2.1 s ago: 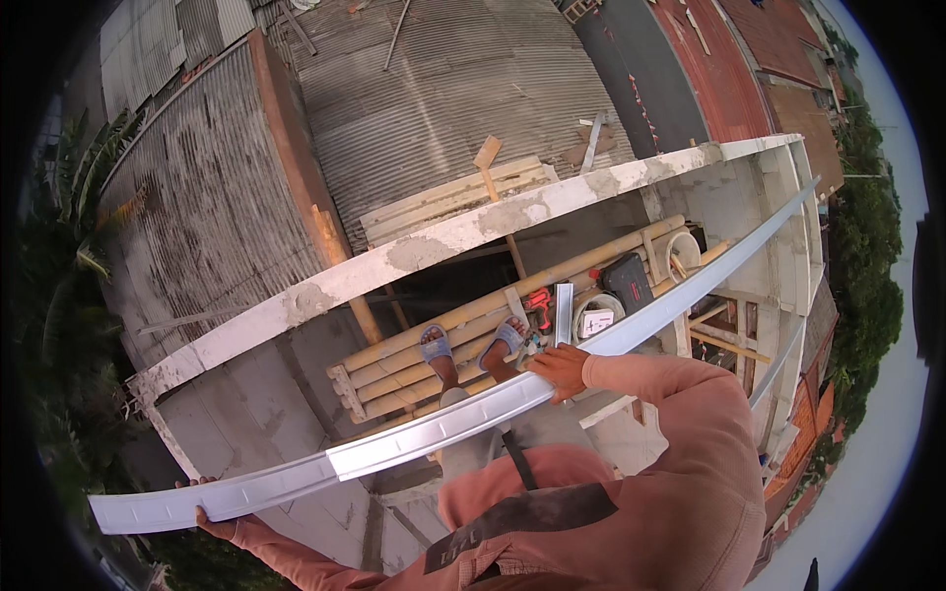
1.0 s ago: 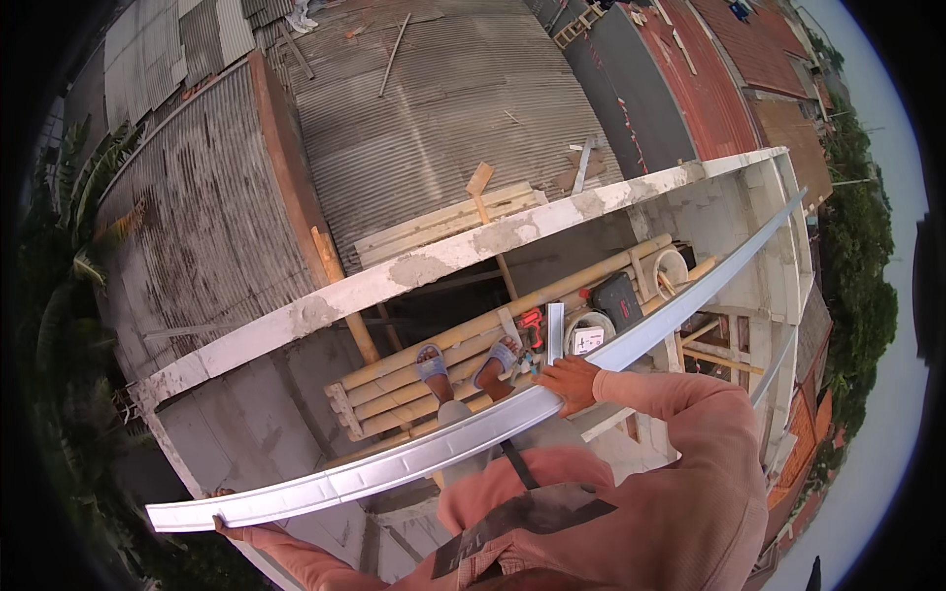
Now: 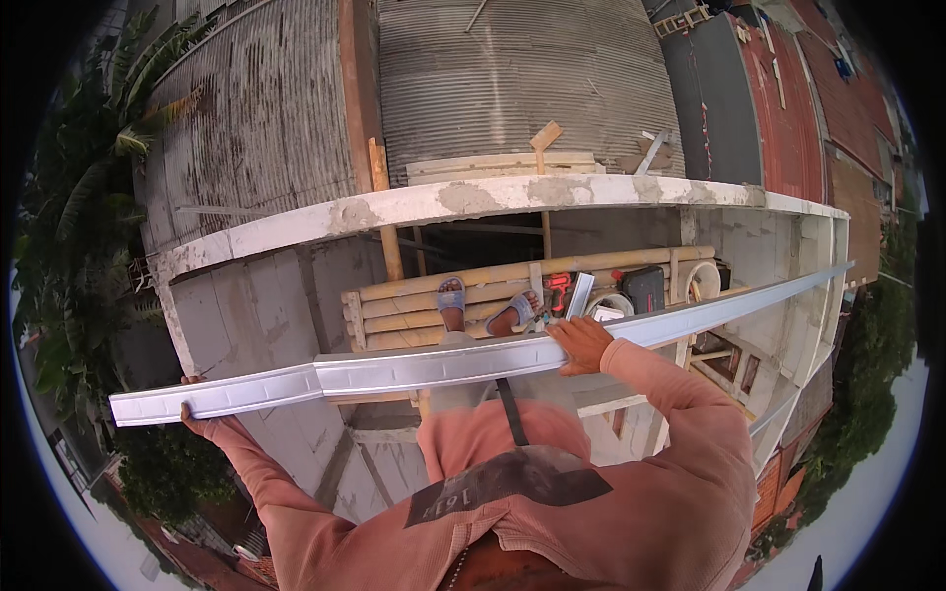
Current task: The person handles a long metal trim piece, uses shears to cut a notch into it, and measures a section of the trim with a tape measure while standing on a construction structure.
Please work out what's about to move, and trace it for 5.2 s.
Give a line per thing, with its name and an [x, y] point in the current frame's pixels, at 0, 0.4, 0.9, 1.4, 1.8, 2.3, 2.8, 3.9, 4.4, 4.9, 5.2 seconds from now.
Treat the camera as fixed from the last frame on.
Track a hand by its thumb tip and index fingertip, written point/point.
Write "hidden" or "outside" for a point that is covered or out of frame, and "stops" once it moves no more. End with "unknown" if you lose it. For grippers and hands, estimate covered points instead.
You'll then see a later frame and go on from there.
long silver metal channel: [584, 340] [549, 338] [592, 326] [603, 328] [576, 315] [575, 304] [579, 317] [630, 317] [656, 323] [660, 318] [657, 314]
short silver metal channel piece: [214, 397] [219, 374] [475, 315] [202, 402] [285, 430] [390, 373] [398, 352] hidden hidden hidden hidden
left hand: [182, 403]/[184, 376] [208, 377]/[190, 342] [498, 315]/[497, 277] [187, 439]/[187, 425] [289, 416]/[282, 420] [405, 371]/[380, 375] [412, 358]/[392, 358] [470, 377]/[481, 315] [381, 357]/[402, 306] [314, 361]/[330, 346] [317, 361]/[325, 351]
right hand: [564, 370]/[551, 329] [565, 362]/[556, 322] [564, 361]/[546, 316] [585, 355]/[571, 311] [579, 337]/[566, 294] [592, 327]/[582, 290] [594, 339]/[589, 299] [525, 351]/[512, 309] [557, 311]/[597, 281] [691, 318]/[667, 291] [671, 312]/[644, 291]

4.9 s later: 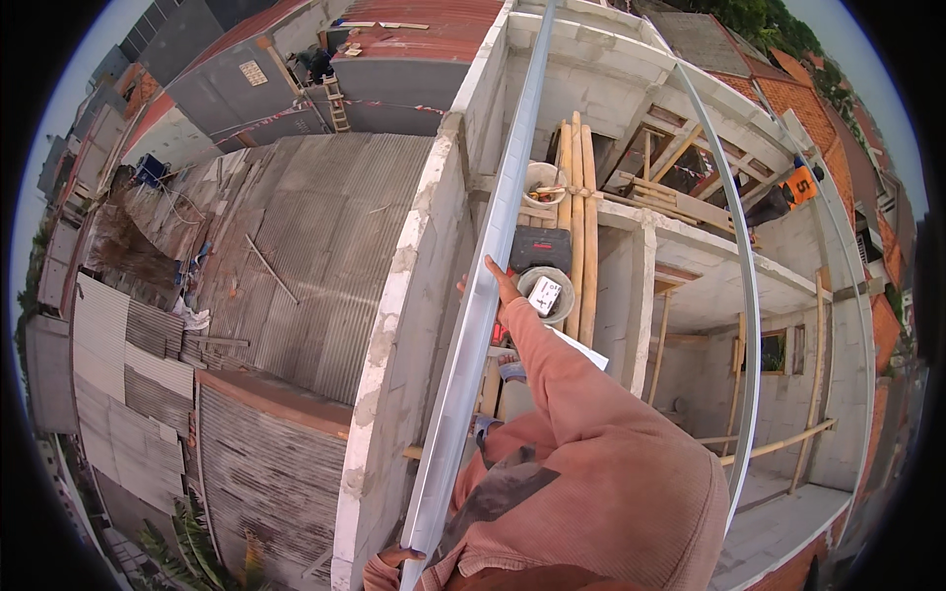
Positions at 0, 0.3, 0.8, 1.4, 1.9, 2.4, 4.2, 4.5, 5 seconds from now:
long silver metal channel: [485, 288] [487, 285] [453, 313] [459, 333] [489, 304] [493, 319] hidden hidden [878, 350]
left hand: [425, 557]/[430, 542] [425, 555]/[429, 546] [445, 480]/[389, 450] [429, 524]/[380, 501] outside outside unknown
right hand: [490, 257]/[473, 269] [496, 264]/[484, 278] [449, 349]/[446, 374] [472, 351]/[463, 366] [529, 199]/[497, 211] [513, 246]/[496, 254] unknown

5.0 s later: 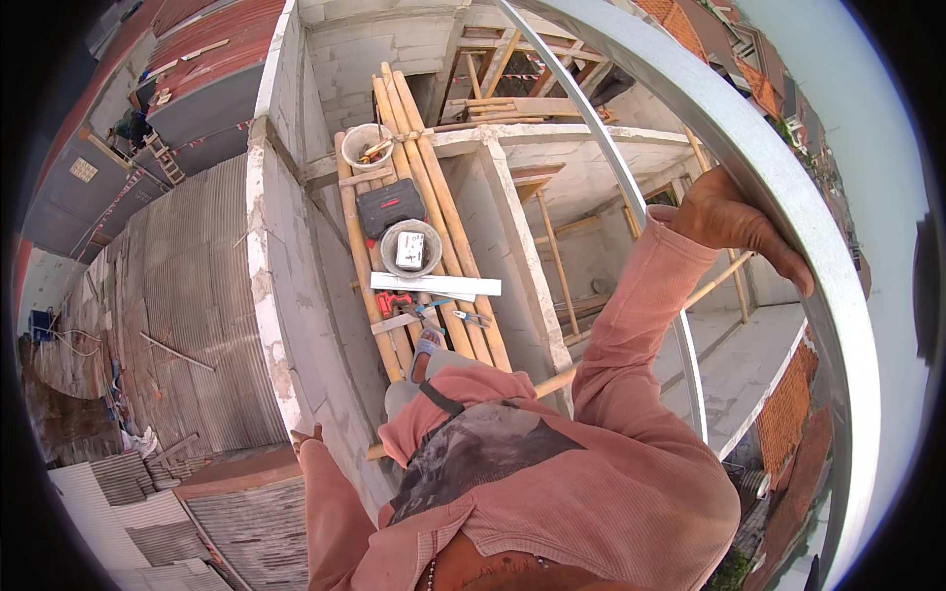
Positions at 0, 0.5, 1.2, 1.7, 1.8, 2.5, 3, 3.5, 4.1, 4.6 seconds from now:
long silver metal channel: [783, 185] [768, 208] [733, 277] [722, 270] [714, 248] [654, 300] [559, 279] [549, 276] [486, 263] [482, 260]
left hand: [323, 423]/[289, 428] [329, 426]/[296, 424] [334, 419]/[300, 417] [344, 416]/[309, 417] [336, 419]/[300, 420] [335, 348]/[316, 361] [434, 28]/[475, 50] [497, 133]/[499, 141] [512, 290]/[513, 292] [516, 376]/[518, 374]
right hand: [794, 303]/[824, 197] [749, 322]/[834, 239] [708, 343]/[771, 246] [727, 376]/[761, 272] [737, 398]/[770, 293] [709, 383]/[712, 336] [678, 382]/[673, 338] [603, 433]/[614, 387] [606, 339]/[624, 315] [491, 340]/[510, 311]

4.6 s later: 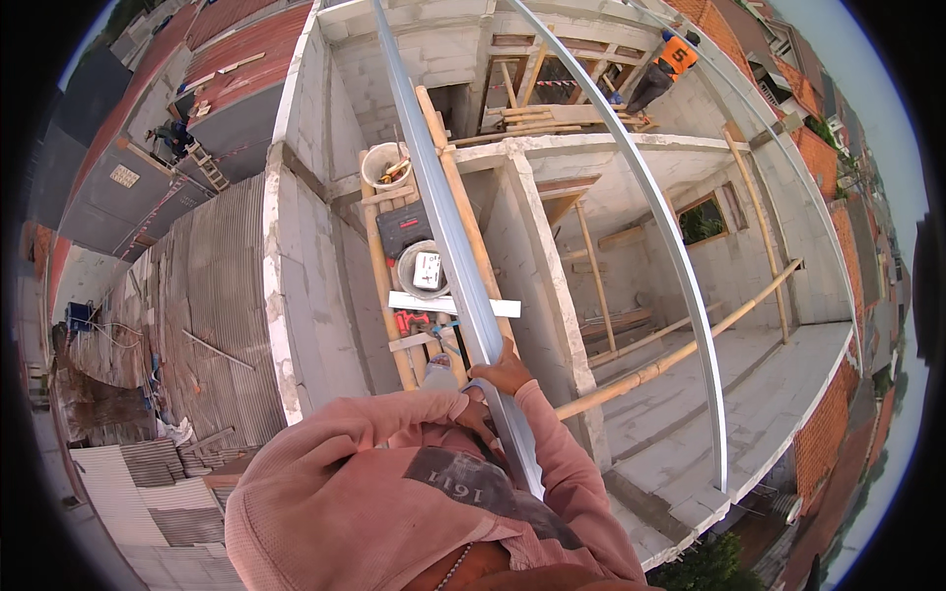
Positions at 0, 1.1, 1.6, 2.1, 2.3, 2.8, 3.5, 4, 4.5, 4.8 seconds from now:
long silver metal channel: [470, 288] [611, 419] [599, 401] [606, 410] [620, 401] [608, 353] [594, 368] [618, 339] [622, 322] [620, 336]
left hand: [501, 408]/[508, 404] [478, 204]/[530, 205] [380, 232]/[465, 209] [289, 263]/[329, 233] [292, 291]/[322, 267] [352, 337]/[377, 322] [373, 420]/[344, 367] [368, 434]/[368, 393] [424, 419]/[416, 357] [321, 459]/[294, 401]
right hand: [472, 373]/[500, 340] [639, 540]/[678, 521] [683, 520]/[717, 493] [697, 462]/[725, 427] [716, 440]/[737, 403] [570, 373]/[547, 341] [626, 369]/[592, 348] [645, 345]/[612, 328] [579, 354]/[552, 329] [611, 351]/[596, 330]

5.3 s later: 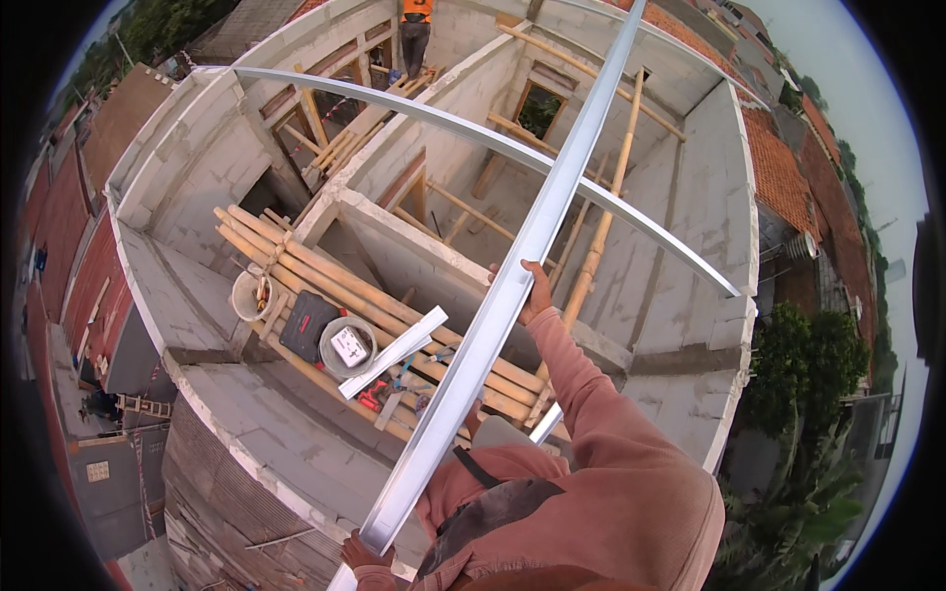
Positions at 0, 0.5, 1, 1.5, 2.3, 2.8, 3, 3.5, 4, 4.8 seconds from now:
long silver metal channel: [520, 269] [498, 259] [489, 269] [478, 283] [453, 400] [432, 411] [447, 397] stops
teal-handled metal shears: [399, 378] [399, 378] [399, 378] [399, 378] [399, 378] [399, 378] [399, 378] [399, 378] [399, 378] [407, 360]
left hand: [390, 545]/[354, 532] [415, 434]/[379, 417] [439, 392]/[402, 367] [456, 377]/[424, 354] [452, 445]/[413, 412] [430, 466]/[411, 435] [450, 408]/[435, 384] [452, 437]/[419, 420] [409, 427]/[427, 439] [399, 358]/[388, 337]
right hand: [523, 260]/[499, 261] [523, 218]/[505, 219] [535, 195]/[523, 200] [516, 232]/[513, 241] [549, 230]/[542, 242] [492, 350]/[457, 321] [517, 316]/[479, 294] [550, 273]/[514, 256] [544, 319]/[551, 294] [410, 388]/[397, 376]

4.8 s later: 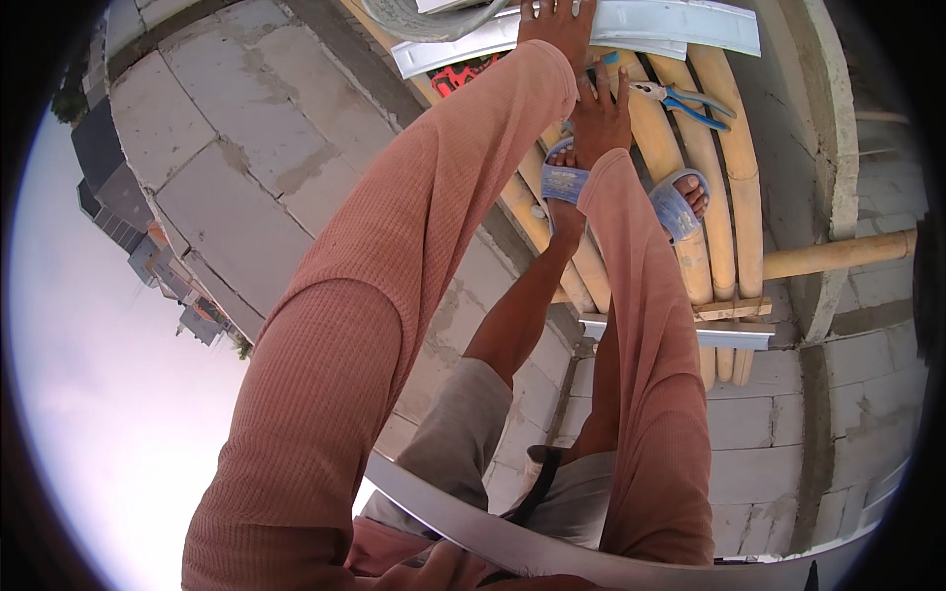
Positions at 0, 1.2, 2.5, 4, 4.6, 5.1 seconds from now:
short silver metal channel piece: [554, 33] [596, 31] [582, 132] [537, 129] stops
teal-handled metal shears: [606, 64] [673, 179] [719, 224] [695, 222] stops
left hand: [590, 45]/outside [577, 79]/outside [562, 123]/[539, 131] outside [193, 188]/[164, 206] [172, 143]/[150, 151]
right hand: [572, 119]/[559, 78] [656, 233]/[699, 189] [675, 241]/[732, 222] [679, 442]/[698, 420] [749, 531]/[752, 533] [421, 511]/outside

